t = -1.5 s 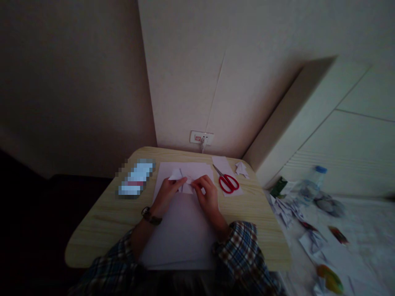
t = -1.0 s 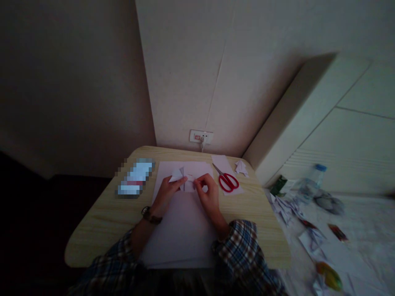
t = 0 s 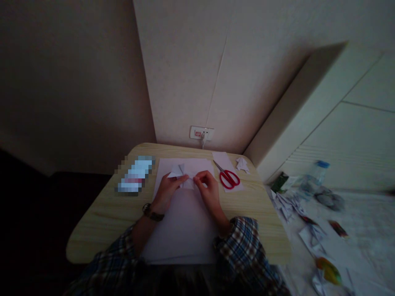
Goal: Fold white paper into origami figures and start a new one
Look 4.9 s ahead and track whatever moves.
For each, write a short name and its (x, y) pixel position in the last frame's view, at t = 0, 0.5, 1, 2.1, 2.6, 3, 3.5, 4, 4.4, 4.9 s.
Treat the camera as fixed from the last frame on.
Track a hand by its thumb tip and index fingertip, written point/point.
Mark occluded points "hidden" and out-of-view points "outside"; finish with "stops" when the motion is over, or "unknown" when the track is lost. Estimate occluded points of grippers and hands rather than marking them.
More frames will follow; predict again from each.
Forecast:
white origami figure: (183, 173) (182, 174) (185, 175) (187, 173) (194, 169) (200, 172) (198, 171) (200, 171) stops
left hand: (190, 175)/(188, 175) (190, 175)/(186, 175) (191, 176)/(188, 175) (192, 177)/(189, 175) (191, 177)/(189, 173) (194, 180)/(191, 172) (191, 181)/(189, 176) (191, 180)/(191, 178) (196, 183)/(193, 177) (194, 184)/(194, 178)
right hand: (195, 177)/(197, 180) (195, 177)/(196, 180) (193, 178)/(194, 183) (191, 180)/(194, 188) (195, 177)/(198, 185) (195, 177)/(200, 189) (196, 176)/(202, 188) (198, 175)/(203, 188) stops

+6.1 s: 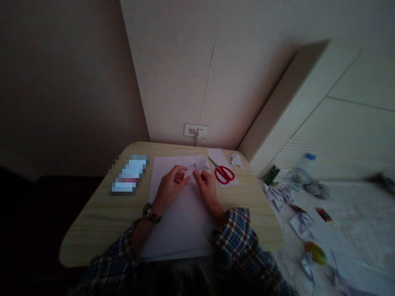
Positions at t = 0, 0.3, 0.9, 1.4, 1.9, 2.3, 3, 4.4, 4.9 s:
left hand: (190, 177)/(187, 171) (188, 176)/(186, 173) (186, 174)/(187, 173) (187, 175)/(187, 173) (184, 174)/(184, 176) (187, 176)/(186, 176) (188, 176)/(186, 177) (186, 174)/(181, 177) (189, 176)/(181, 172)
right hand: (194, 171)/(200, 183) (194, 171)/(199, 184) (196, 173)/(197, 185) (192, 176)/(195, 186) (191, 176)/(194, 187) (190, 174)/(191, 177) (193, 174)/(192, 174) (191, 173)/(196, 182) (191, 174)/(195, 184)

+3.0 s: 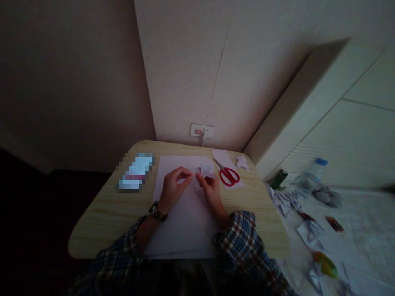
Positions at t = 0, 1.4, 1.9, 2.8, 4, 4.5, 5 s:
white origami figure: (202, 171) (200, 171) (201, 171) (200, 170) (192, 171) (187, 171) (187, 170)
left hand: (193, 176)/(191, 177) (191, 174)/(186, 177) (194, 176)/(186, 172) (192, 176)/(191, 168) (193, 174)/(190, 176) (190, 173)/(188, 176) (189, 172)/(186, 176)
right hand: (198, 174)/(197, 174) (196, 174)/(201, 183) (196, 174)/(200, 184) (195, 174)/(201, 185) (195, 174)/(197, 180) (191, 176)/(194, 182) (192, 176)/(192, 180)

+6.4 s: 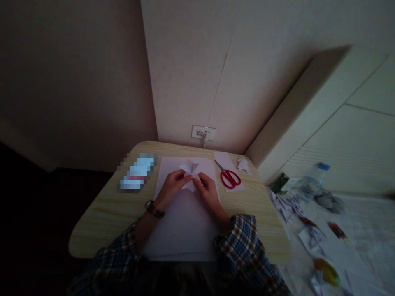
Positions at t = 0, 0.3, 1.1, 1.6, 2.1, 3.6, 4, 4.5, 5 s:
white origami figure: (189, 172) (188, 172) (189, 172) (197, 170) (198, 169) (190, 170) (189, 170) stops
left hand: (195, 176)/(190, 179) (192, 174)/(189, 178) (193, 174)/(189, 175) (192, 174)/(188, 172) (198, 175)/(199, 174) (191, 173)/(194, 173) (189, 171)/(189, 176) (192, 173)/(194, 172) (188, 170)/(189, 170)
right hand: (193, 178)/(197, 186) (193, 178)/(195, 187) (194, 177)/(196, 189) (201, 177)/(206, 188) (192, 183)/(196, 189) (193, 181)/(191, 175) (194, 180)/(191, 177) (194, 180)/(190, 175) (191, 183)/(189, 178)

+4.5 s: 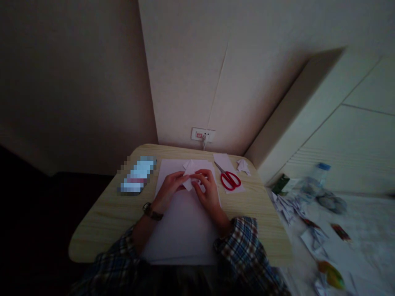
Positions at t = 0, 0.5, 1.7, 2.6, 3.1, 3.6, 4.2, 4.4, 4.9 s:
right hand: (194, 182)/(190, 177) (191, 185)/(189, 181) (191, 186)/(189, 183) (196, 181)/(193, 182) (196, 181)/(193, 183) (194, 183)/(191, 182) (191, 185)/(189, 184) (191, 185)/(188, 186) (195, 182)/(191, 184)

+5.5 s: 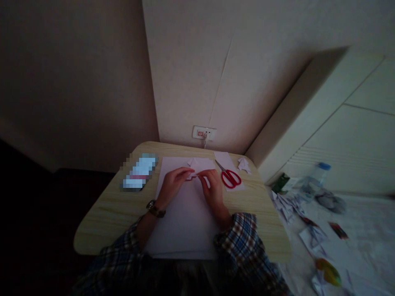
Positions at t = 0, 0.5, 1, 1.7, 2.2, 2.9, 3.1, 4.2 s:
left hand: (192, 172)/(194, 172) (193, 173)/(194, 172) (192, 172)/(192, 171) (191, 173)/(186, 168) (193, 173)/(189, 170) stops
right hand: (200, 176)/(196, 177) (202, 173)/(201, 172) (202, 173)/(200, 174) (200, 174)/(203, 170) (198, 175)/(199, 178) (199, 174)/(201, 178) stops

